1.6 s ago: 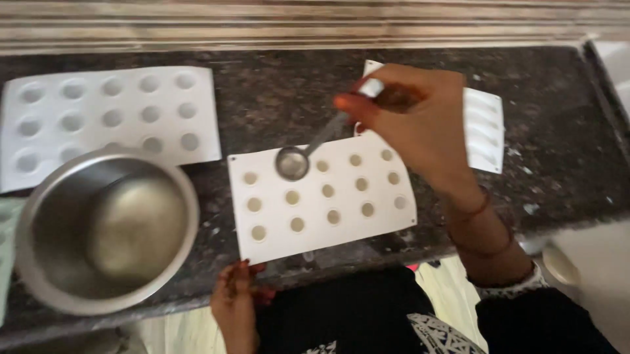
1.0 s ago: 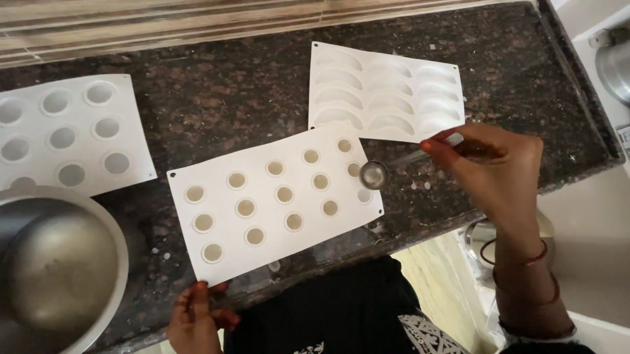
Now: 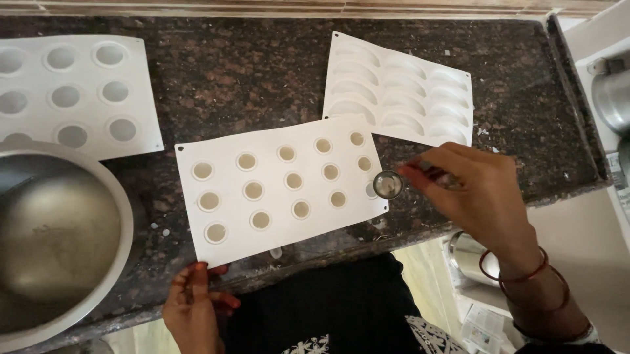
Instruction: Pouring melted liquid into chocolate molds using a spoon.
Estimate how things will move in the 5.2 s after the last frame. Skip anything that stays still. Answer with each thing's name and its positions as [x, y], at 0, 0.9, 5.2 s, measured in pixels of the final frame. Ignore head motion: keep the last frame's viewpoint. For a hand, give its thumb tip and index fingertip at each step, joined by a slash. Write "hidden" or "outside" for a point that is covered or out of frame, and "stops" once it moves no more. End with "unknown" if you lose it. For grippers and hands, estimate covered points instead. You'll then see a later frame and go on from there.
small long-handled steel spoon: [400, 179] [366, 191] [45, 246]
right hand: [405, 175]/[412, 166] [355, 190]/[367, 180] [31, 186]/[40, 173]

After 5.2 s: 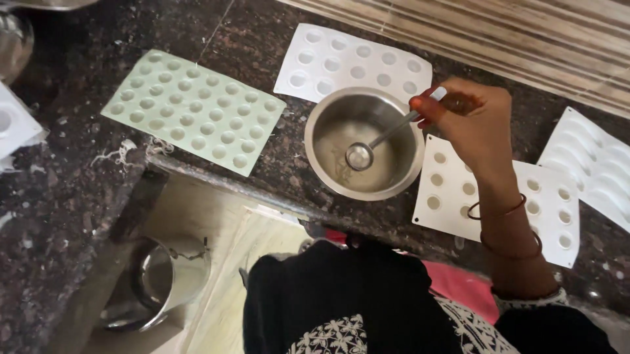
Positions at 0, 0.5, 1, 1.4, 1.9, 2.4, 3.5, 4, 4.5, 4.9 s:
small long-handled steel spoon: [384, 138] [375, 123] [366, 130] [374, 126] [409, 116] [421, 118] [535, 159] outside outside outside
right hand: [417, 102]/[419, 99] [400, 107]/[406, 101] [374, 142]/[377, 132] [397, 113]/[402, 107] [445, 85]/[451, 83] [456, 82]/[461, 81] [608, 130]/[611, 130] outside outside outside

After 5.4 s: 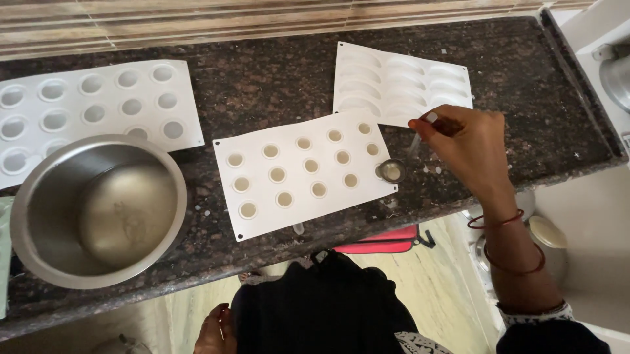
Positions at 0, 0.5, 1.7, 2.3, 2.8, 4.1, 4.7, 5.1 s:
small long-handled steel spoon: [408, 152] [410, 154] [406, 158] [427, 135] [246, 187] [71, 206] [72, 199] [83, 192]
left hand: [226, 311]/[224, 306] [225, 315]/[222, 310] [226, 322]/[224, 314] [197, 322]/[206, 317] outside outside unknown
right hand: [414, 123]/[423, 122] [419, 120]/[426, 118] [402, 123]/[413, 120] [467, 84]/[470, 89] [301, 135]/[299, 133] [81, 199]/[91, 185] [83, 197]/[96, 186] [95, 192]/[106, 179]

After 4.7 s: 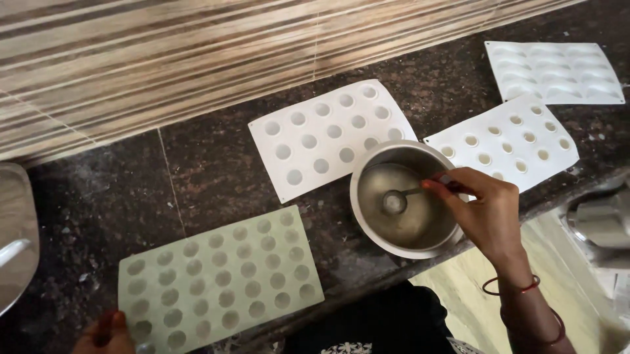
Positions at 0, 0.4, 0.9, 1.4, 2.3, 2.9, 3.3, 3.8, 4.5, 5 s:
small long-handled steel spoon: [413, 192] [415, 186] [410, 183] [427, 167] [449, 150] [452, 143] [445, 142] [438, 124] [363, 51] [351, 54]
white silicone mold with large round cavities: [334, 132] [334, 132] [334, 132] [333, 133] [327, 132] [327, 139] [299, 148] stops
right hand: [432, 186]/[438, 177] [434, 182]/[439, 171] [431, 180]/[435, 169] [473, 146]/[475, 141] [506, 124]/[512, 120] [507, 113]/[513, 110] [493, 114]/[498, 108] [492, 80]/[493, 80] [389, 7]/[392, 12] [363, 23]/[369, 27]

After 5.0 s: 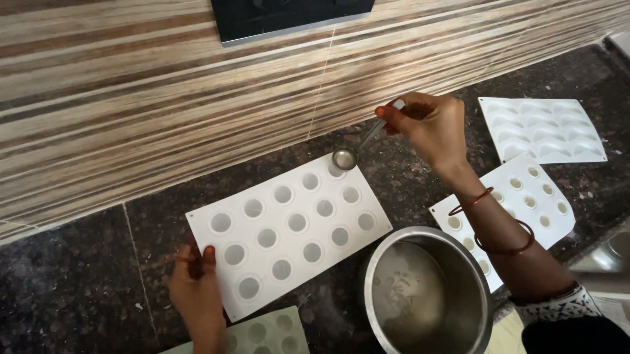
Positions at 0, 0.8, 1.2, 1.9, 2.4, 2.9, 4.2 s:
small long-handled steel spoon: [366, 140] [358, 143] [355, 145] [348, 157] [348, 162] [347, 162] [437, 262]
left hand: [212, 249]/[202, 243] [327, 262]/[333, 241] [321, 270]/[330, 244] [323, 271]/[330, 246] [320, 275]/[330, 246] [321, 274]/[329, 247] [320, 270]/[329, 250]
right hand: [382, 111]/[387, 112] [369, 125]/[376, 125] [362, 134]/[367, 127] [355, 159]/[362, 151] [357, 175]/[364, 165] [361, 196]/[364, 185] [487, 265]/[485, 252]

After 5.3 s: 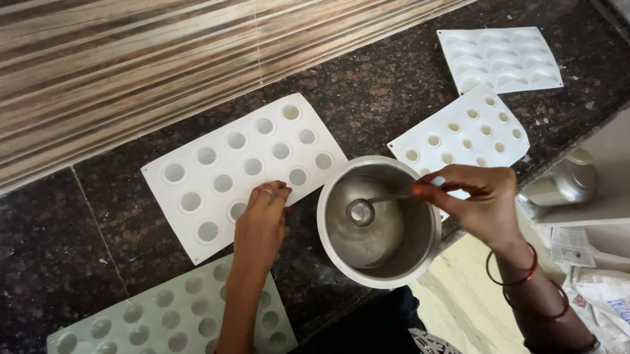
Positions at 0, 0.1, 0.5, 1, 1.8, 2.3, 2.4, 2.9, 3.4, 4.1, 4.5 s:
small long-handled steel spoon: [386, 200] [388, 197] [393, 152] [315, 67] [290, 81] [283, 86] [283, 87] [284, 92] [347, 75] [381, 201] [374, 207]
right hand: [420, 190]/[420, 182] [429, 181]/[430, 172] [455, 112]/[453, 118] [351, 31]/[353, 31] [309, 77]/[311, 68] [303, 109]/[304, 100] [303, 115]/[305, 105] [316, 137]/[312, 125] [408, 62]/[404, 61] [418, 216]/[413, 202] [405, 228]/[400, 215]

